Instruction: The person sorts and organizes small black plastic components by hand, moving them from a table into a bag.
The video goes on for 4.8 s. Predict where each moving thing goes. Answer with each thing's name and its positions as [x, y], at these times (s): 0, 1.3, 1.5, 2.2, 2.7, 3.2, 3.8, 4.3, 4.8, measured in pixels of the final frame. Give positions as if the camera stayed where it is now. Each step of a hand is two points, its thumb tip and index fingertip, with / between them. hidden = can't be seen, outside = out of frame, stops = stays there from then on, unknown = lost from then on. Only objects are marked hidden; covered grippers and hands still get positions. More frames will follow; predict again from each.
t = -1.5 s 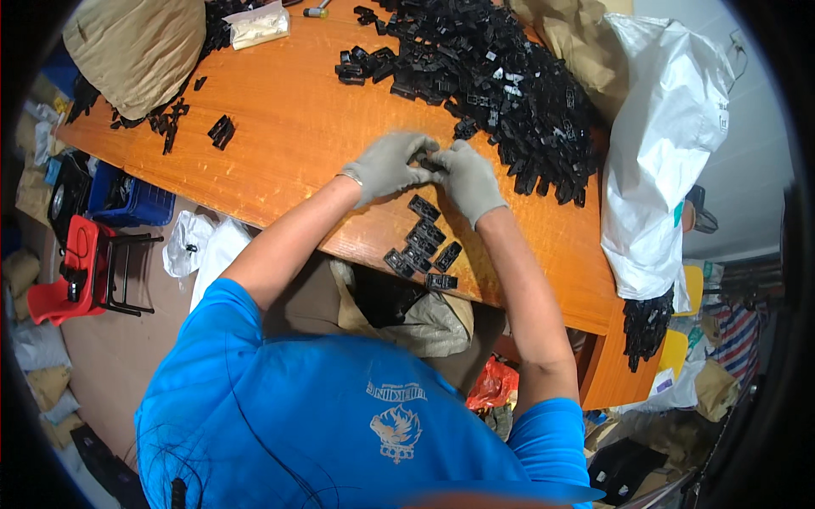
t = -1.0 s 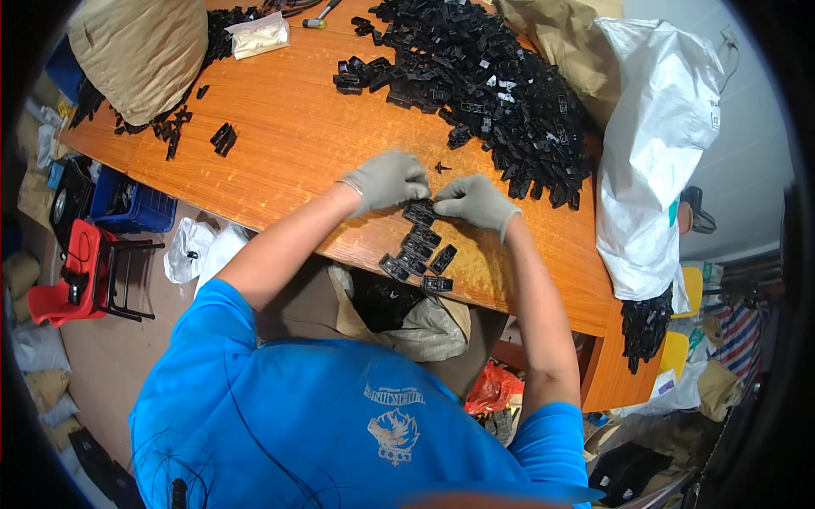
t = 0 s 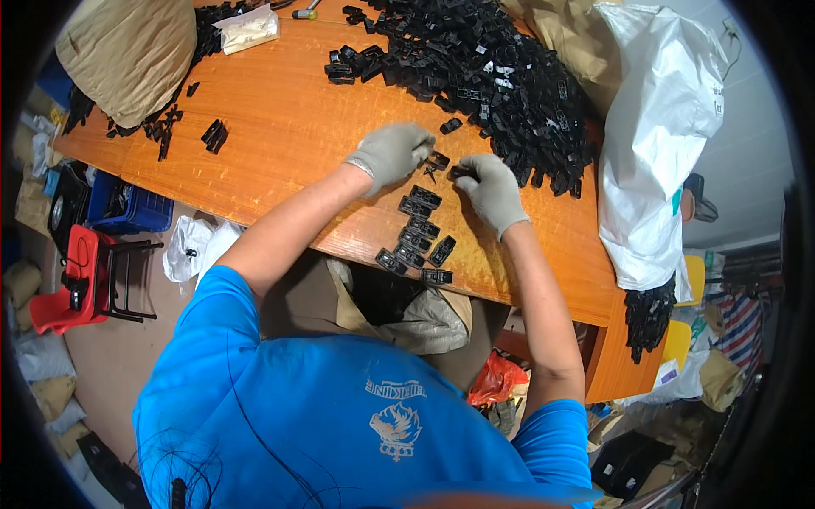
small bunch of black plastic buckles: [416, 242] [415, 242] [404, 269] hidden hidden hidden hidden hidden hidden
left hand: [426, 152]/[427, 144] [416, 191]/[413, 184] [403, 230]/[401, 220] [389, 259]/[392, 256] [363, 67]/[343, 34] [402, 93]/[395, 68] [401, 95]/[395, 72] [400, 95]/[396, 72] [407, 94]/[398, 71]
right hand: [457, 180]/[460, 165] [434, 200]/[430, 189] [420, 240]/[417, 227] [422, 285]/[418, 273] [493, 244]/[491, 235] [510, 222]/[508, 213] [556, 122]/[568, 114] [482, 96]/[495, 82] [478, 131]/[485, 113]

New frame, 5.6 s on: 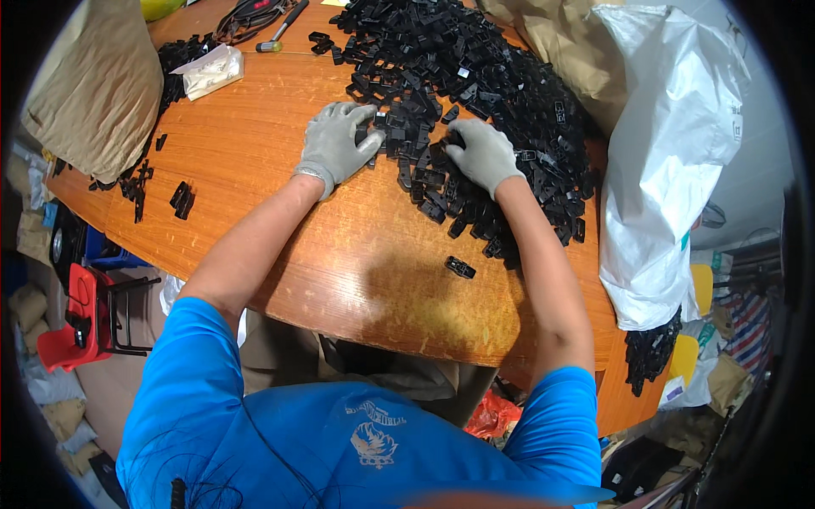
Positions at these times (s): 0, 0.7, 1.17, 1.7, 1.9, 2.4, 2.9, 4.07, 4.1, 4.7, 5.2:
heap of black plastic parts: [471, 117] [473, 119] [478, 123] [474, 127] [479, 129] [477, 135] [478, 131] [480, 127] [480, 126] [485, 123] [479, 128]
right hand: [452, 149]/[456, 135] [451, 127]/[445, 110] [461, 168]/[460, 165] [424, 169]/[413, 157] [445, 135]/[439, 125] [430, 141]/[423, 135] [464, 179]/[460, 177] [462, 115]/[463, 108] [463, 121]/[464, 114] [473, 78]/[474, 61] [463, 98]/[471, 87]

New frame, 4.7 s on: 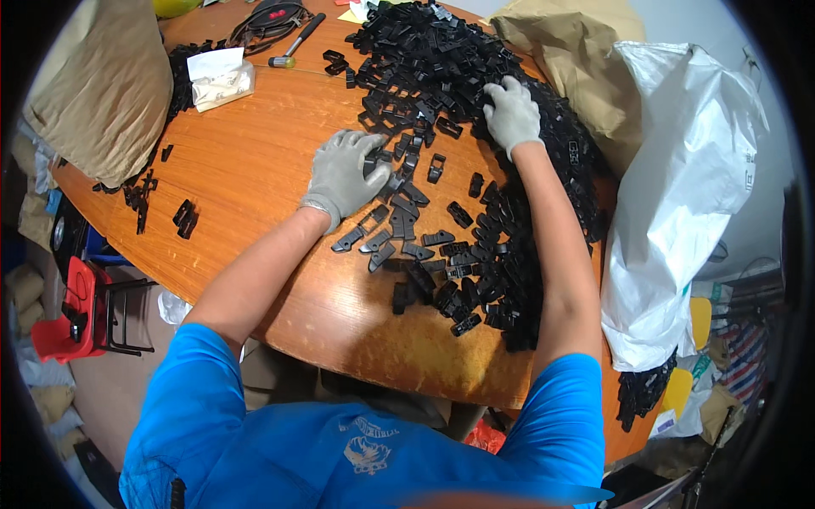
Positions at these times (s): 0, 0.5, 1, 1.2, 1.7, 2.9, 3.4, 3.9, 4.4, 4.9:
heap of black plastic parts: [494, 159] [488, 163] [497, 166] [497, 165] [471, 144] [442, 166] [452, 161] [444, 165] [440, 189] [451, 186]
left hand: [382, 167]/[378, 139] [383, 167]/[376, 138] [384, 165]/[378, 137] [380, 165]/[375, 138] [383, 176]/[381, 144] [388, 46]/[386, 36] [352, 72]/[351, 59] [325, 121]/[323, 89] [362, 281]/[369, 238] [374, 255]/[376, 223]
right hand: [485, 110]/[487, 92] [474, 130]/[482, 118] [495, 181]/[498, 172] [496, 188]/[494, 180] [405, 229]/[397, 207] [433, 47]/[444, 48] [397, 80]/[412, 69] [376, 152]/[386, 117] [394, 225]/[393, 199] [467, 318]/[466, 307]

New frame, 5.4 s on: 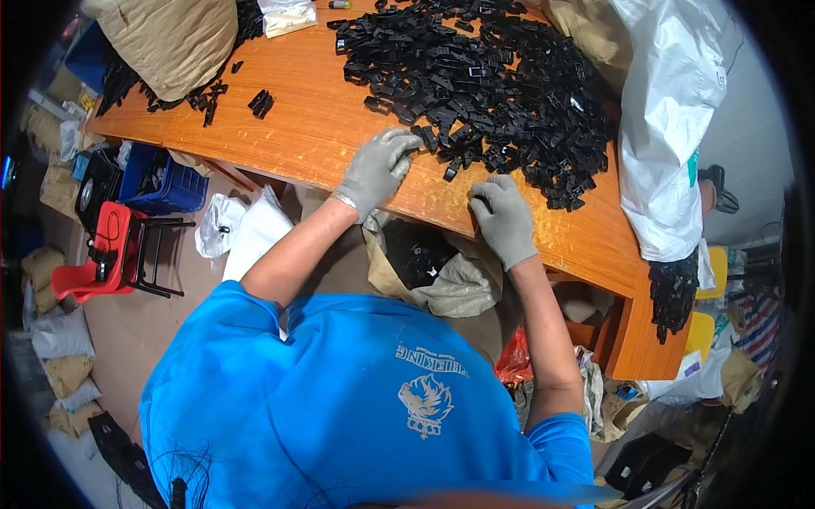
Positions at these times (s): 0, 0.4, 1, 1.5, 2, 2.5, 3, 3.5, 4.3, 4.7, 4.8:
black plastic buckle frame: [410, 149] [408, 150] [433, 185] [425, 186] [431, 187] [424, 185] [423, 182] [435, 193] hidden hidden hidden
black plastic buckle insert: [481, 201] [486, 203] [492, 197] [490, 203] [479, 211] [442, 189] [435, 186] [445, 192] hidden hidden hidden
left hand: [408, 160]/[416, 141] [410, 164]/[408, 143] [430, 191]/[436, 179] [410, 180]/[435, 167] [423, 188]/[440, 178] [418, 196]/[422, 178] [427, 193]/[425, 178] [422, 188]/[420, 187] [451, 178]/[453, 160] [415, 150]/[423, 131] [415, 151]/[423, 133]
right hand: [478, 199]/[479, 192] [479, 205]/[482, 191] [487, 202]/[494, 186] [483, 211]/[493, 193] [488, 215]/[482, 204] [441, 196]/[446, 183] [439, 195]/[438, 180] [441, 202]/[445, 192] [488, 199]/[488, 194] [456, 179]/[451, 174] [455, 179]/[452, 174]

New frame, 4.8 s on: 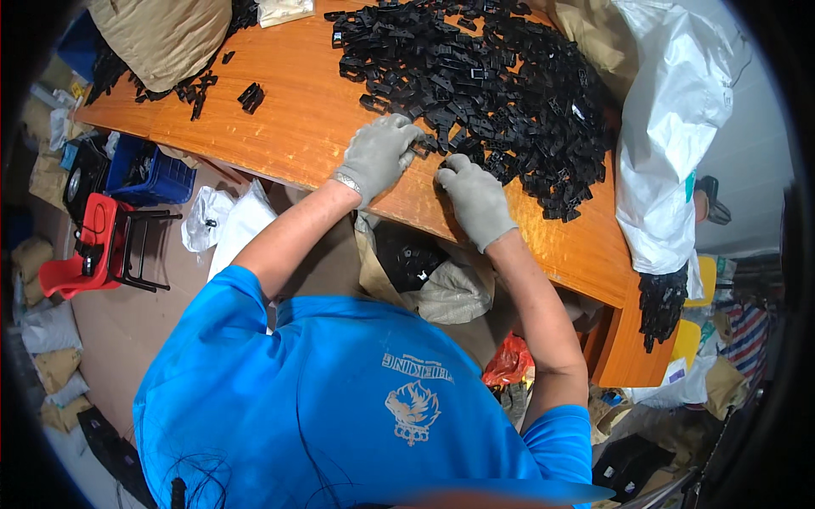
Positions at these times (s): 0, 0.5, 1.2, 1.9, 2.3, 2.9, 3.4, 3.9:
black plastic buckle frame: [419, 149] [430, 185] [435, 185] [430, 188] hidden hidden hidden hidden
black plastic buckle insert: [443, 167] [462, 205] [455, 196] [437, 192] hidden hidden hidden hidden
black plastic buckle frame: hidden [423, 145] [423, 145] [423, 145] [423, 145] [430, 172] [429, 169] [433, 180]
left hand: [410, 153]/[418, 134] [427, 196]/[432, 171] [420, 197]/[429, 176] [421, 186]/[420, 177] [414, 185]/[415, 176] [417, 167]/[417, 161] [416, 178]/[418, 157] [416, 185]/[424, 169]
right hand: [449, 184]/[446, 178] [463, 208]/[468, 196] [454, 203]/[459, 190] [435, 199]/[435, 185] [434, 229]/[438, 216] [462, 193]/[455, 186] [450, 195]/[466, 179] [452, 188]/[457, 175]

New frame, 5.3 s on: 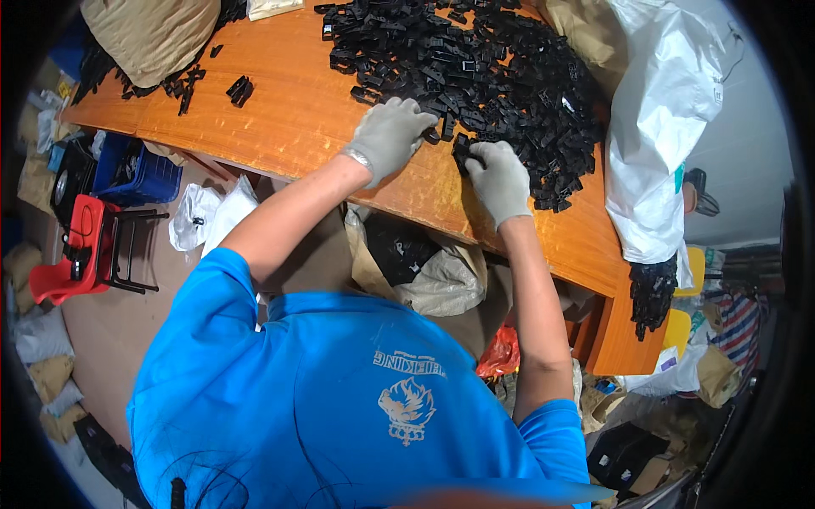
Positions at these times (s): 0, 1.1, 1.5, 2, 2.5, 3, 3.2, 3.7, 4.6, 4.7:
black plastic buckle frame: [430, 135] [418, 166] [424, 168] [422, 210] hidden hidden hidden hidden hidden hidden
black plastic buckle insert: [467, 155] [432, 170] [434, 174] [435, 212] hidden hidden hidden hidden hidden hidden
black plastic buckle frame: hidden [456, 144] [456, 144] [456, 144] [459, 142] [433, 171] [431, 172] [426, 168] [418, 203] [418, 203]
black plastic buckle insert: hidden hidden hidden hidden [489, 163] [456, 181] [461, 179] [445, 170] hidden hidden
left hand: [420, 136]/[430, 124] [410, 176]/[413, 157] [412, 174]/[413, 161] [414, 195]/[408, 192] [455, 158]/[448, 144] [417, 177]/[418, 167] [415, 177]/[421, 166] [411, 175]/[414, 157] [437, 155]/[428, 153] [441, 148]/[431, 146]
right hand: [470, 157]/[473, 150] [427, 177]/[433, 167] [427, 181]/[432, 171] [430, 223]/[433, 209] [494, 171]/[492, 158] [459, 184]/[460, 181] [463, 181]/[463, 171] [444, 180]/[450, 165] [449, 171]/[457, 165] [453, 159]/[463, 154]

